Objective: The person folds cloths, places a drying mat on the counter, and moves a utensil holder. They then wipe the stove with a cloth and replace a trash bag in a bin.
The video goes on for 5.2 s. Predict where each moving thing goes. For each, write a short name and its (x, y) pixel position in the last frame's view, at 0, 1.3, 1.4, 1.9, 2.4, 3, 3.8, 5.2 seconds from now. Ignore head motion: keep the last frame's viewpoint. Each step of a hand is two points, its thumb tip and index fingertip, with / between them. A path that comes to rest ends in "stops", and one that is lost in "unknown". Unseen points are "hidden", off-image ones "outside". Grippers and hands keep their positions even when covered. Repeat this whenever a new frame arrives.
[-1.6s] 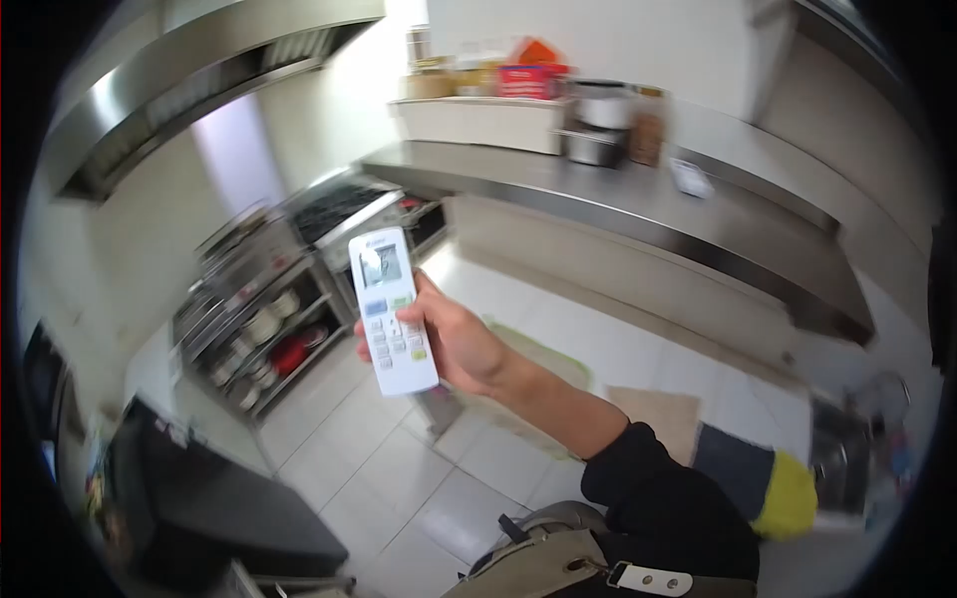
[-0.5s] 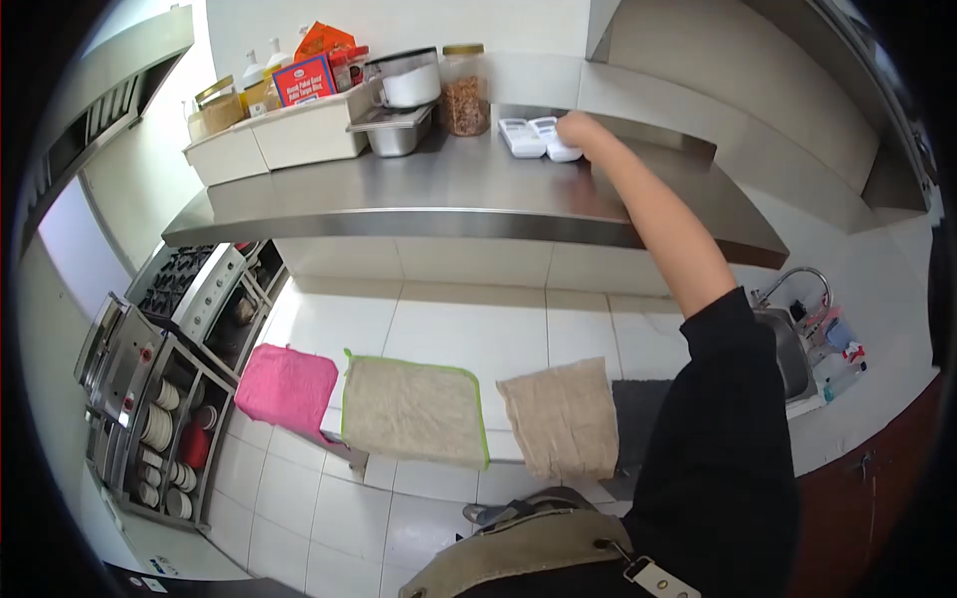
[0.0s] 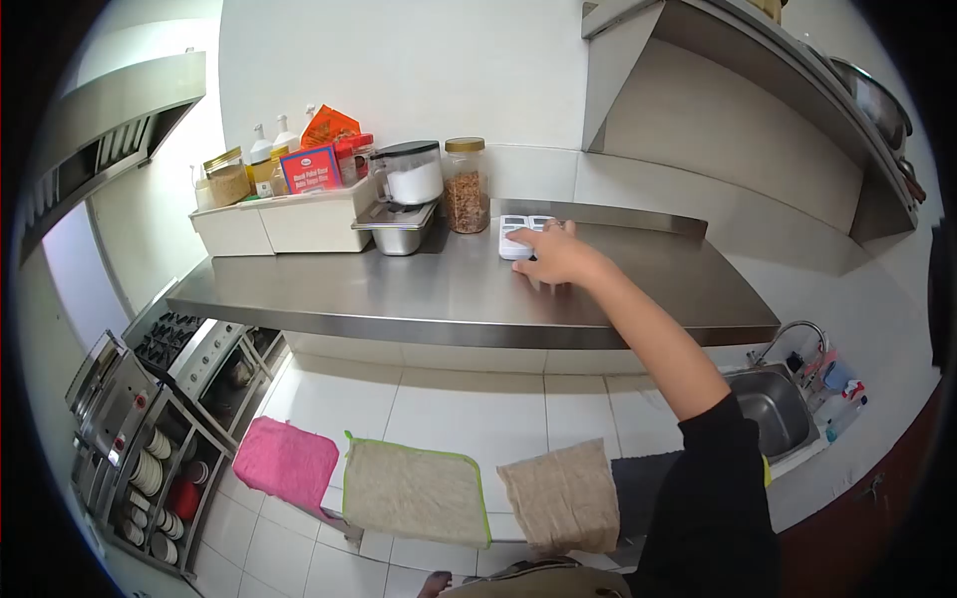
pink cloth: (286, 460) (286, 460) (286, 460) (286, 460) (286, 460) (286, 460) (322, 446) (348, 499)
beige cloth with green trim: (416, 492) (416, 492) (416, 492) (415, 492) (285, 522) (295, 467) (318, 482) (472, 488)
plain tan cloth: (564, 496) (564, 496) (564, 496) (564, 496) (564, 496) (564, 496) (564, 496) (510, 521)
left hand: (452, 574)/(454, 572) (349, 549)/(340, 541) (337, 523)/(328, 512) (370, 470)/(364, 470) (215, 483)/(224, 487) (256, 425)/(252, 419) (281, 443)/(286, 440) (451, 507)/(445, 497)
right hand: (515, 271)/(514, 238) (447, 473)/(436, 456) (458, 456)/(457, 441) (458, 464)/(460, 452) (340, 525)/(342, 519) (333, 454)/(339, 441) (347, 474)/(356, 467) (585, 533)/(585, 525)

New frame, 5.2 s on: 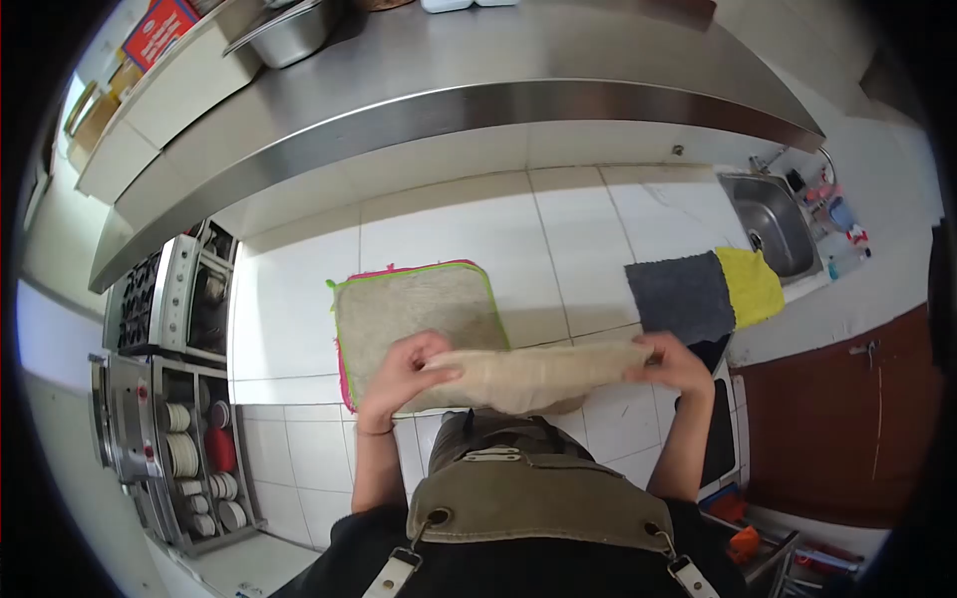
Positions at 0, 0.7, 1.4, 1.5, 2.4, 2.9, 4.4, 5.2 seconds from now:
plain tan cloth: (535, 374) (424, 349) (415, 355) stops
dark gray cloth: (680, 298) (680, 298) (670, 303) (676, 302) (491, 364) (323, 507) (204, 481) hidden
left hand: (460, 376)/(448, 363) (425, 335)/(408, 302) (635, 301)/(619, 275) (649, 304)/(632, 280) (442, 405)/(401, 389) (305, 573)/(294, 577) (196, 489)/(198, 483) (198, 481)/(197, 478)
right hand: (626, 377)/(624, 365) (538, 332)/(548, 313) (719, 286)/(726, 282) (715, 296)/(723, 293) (552, 312)/(535, 291) (323, 448)/(306, 445) (188, 440)/(189, 427) (226, 456)/(233, 454)

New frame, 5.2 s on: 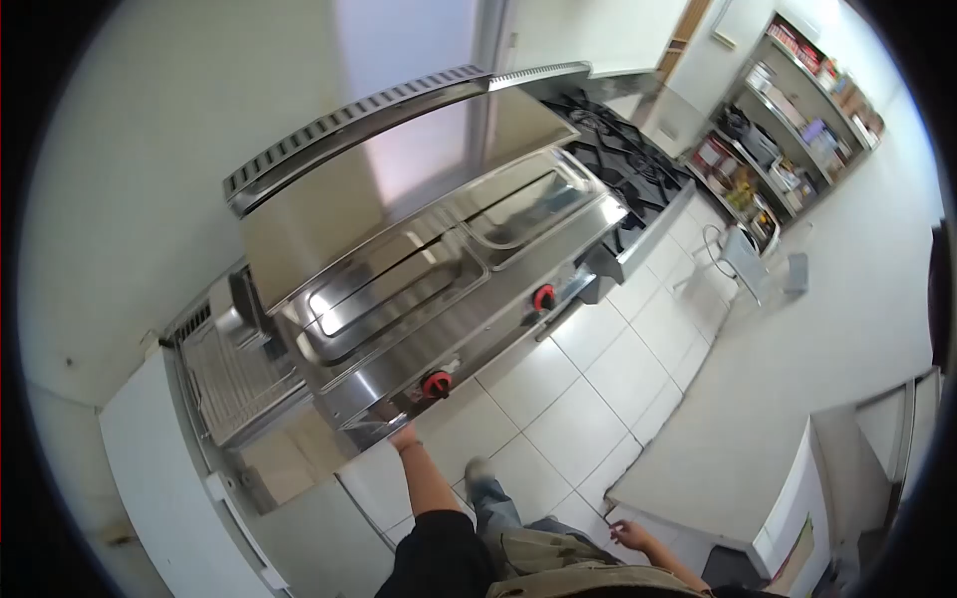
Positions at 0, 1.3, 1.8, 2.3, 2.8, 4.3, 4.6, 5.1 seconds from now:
pink cloth: (778, 569) (778, 569) (778, 569) (778, 569) (778, 569) (781, 559) (793, 572) outside
beige cloth with green trim: (804, 542) (804, 542) (804, 542) (804, 542) (804, 542) (807, 539) (801, 578) outside
plain tan cloth: (790, 570) (790, 570) (790, 566) (799, 568) (789, 563) (790, 564) (784, 594) outside
left hand: (381, 416)/(377, 403) (797, 547)/(797, 545) (795, 549)/(799, 540) (814, 555)/(812, 551) (795, 554)/(805, 536) (806, 545)/(812, 524) (810, 579)/(810, 577) unknown
right hand: (610, 533)/(610, 530) outside (796, 582)/(797, 580) (804, 576)/(804, 570) (800, 564)/(808, 558) (793, 576)/(791, 578) outside unknown

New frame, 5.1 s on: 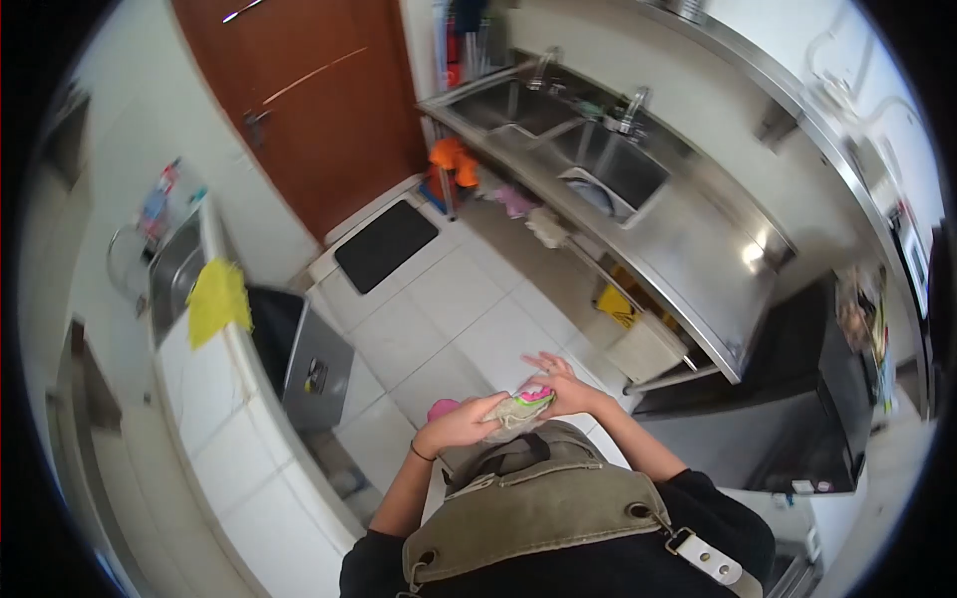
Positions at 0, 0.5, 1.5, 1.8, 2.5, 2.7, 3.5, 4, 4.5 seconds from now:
pink cloth: (526, 396) (577, 305) hidden hidden hidden hidden hidden hidden hidden
beige cloth with green trim: (517, 407) (578, 301) hidden hidden hidden hidden hidden hidden hidden
plain tan cloth: (513, 420) (576, 293) hidden hidden hidden hidden hidden hidden hidden
beige ribbed drying mat: (646, 350) (646, 350) hidden hidden (655, 369) (659, 364) (724, 303) (706, 249) (695, 297)
left hand: (502, 423)/(513, 403) (550, 288)/(556, 281) (593, 286)/(594, 284) (598, 284)/(601, 280) (595, 297)/(601, 289) (599, 298)/(608, 285) (688, 243)/(698, 259) (666, 193)/(662, 201) (722, 247)/(738, 240)
right hand: (538, 415)/(525, 365) (603, 339)/(608, 338) (638, 307)/(641, 310) (647, 311)/(658, 316) (692, 364)/(685, 373) (687, 378)/(681, 384) (794, 312)/(796, 308) (766, 265)/(769, 259) (739, 269)/(740, 262)

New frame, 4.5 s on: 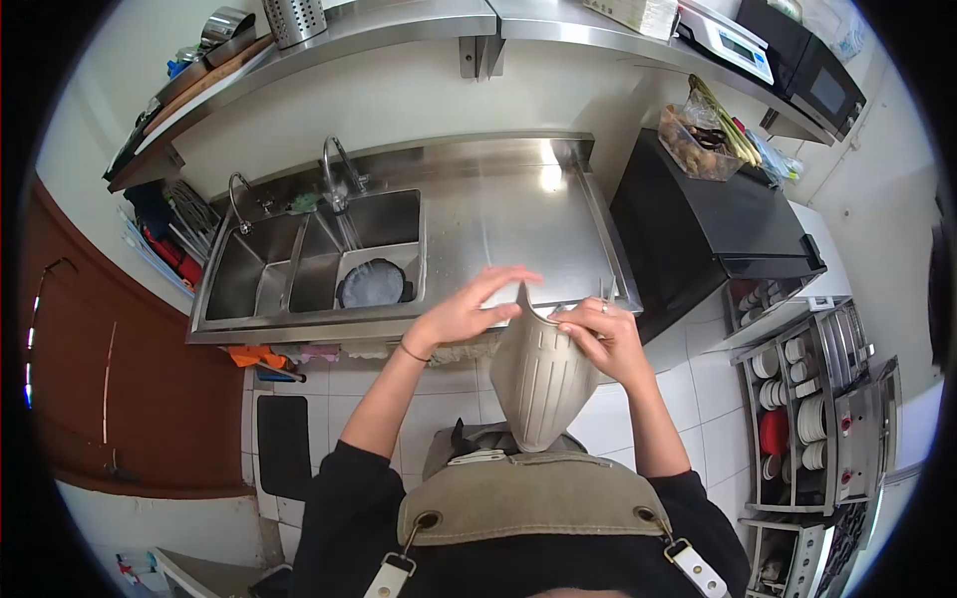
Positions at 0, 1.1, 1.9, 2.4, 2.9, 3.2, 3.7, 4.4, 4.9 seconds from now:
beige ribbed drying mat: (540, 371) (487, 224) (510, 205) (509, 212) (511, 227) (509, 229) (506, 230) (504, 219) (508, 221)
left hand: (524, 319)/(535, 281) (458, 136)/(431, 113) (464, 256)/(475, 252) (458, 266)/(462, 258) (428, 224)/(421, 220) (428, 220)/(419, 222) (427, 211)/(420, 208) (427, 206)/(419, 194) (471, 207)/(471, 194)
right hand: (564, 328)/(558, 319) (658, 178)/(666, 172) (584, 255)/(575, 250) (577, 268)/(575, 259) (598, 257)/(610, 253) (598, 243)/(607, 247) (583, 206)/(591, 204) (583, 195)/(591, 192) (519, 201)/(523, 192)

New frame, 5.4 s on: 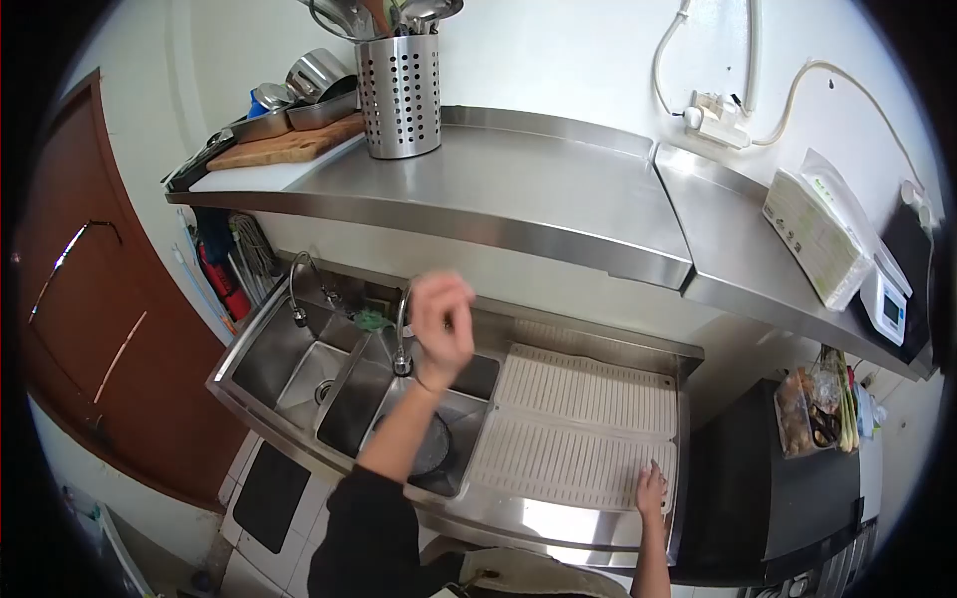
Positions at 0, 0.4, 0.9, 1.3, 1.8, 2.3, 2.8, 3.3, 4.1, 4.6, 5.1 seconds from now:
perforated steel utensil holder with utensils: (401, 96) (402, 98) (405, 98) (408, 111) (433, 152) (495, 391) (593, 484) (630, 498) (657, 421) (664, 407) (646, 403)
steel tongs: hidden hidden outside outside outside (389, 337) (464, 407) (464, 407) (464, 407) (464, 407) (478, 395)
left hand: (459, 297)/(463, 293) (428, 73)/(337, 68) (422, 78)/(347, 56) (419, 85)/(340, 56) (452, 138)/(317, 66) (533, 452)/(376, 326) (607, 520)/(548, 441) (636, 526)/(622, 464) (650, 441)/(645, 399) (655, 419)/(645, 381) (473, 400)/(462, 383)
right hand: (642, 472)/(654, 463) (629, 527)/(637, 515) (617, 544)/(626, 535) (574, 497)/(584, 481) (609, 488)/(616, 467) (625, 488)/(647, 414) (585, 522)/(666, 443) (627, 520)/(691, 471) (650, 439)/(687, 406) (665, 414)/(691, 384) (663, 453)/(684, 434)

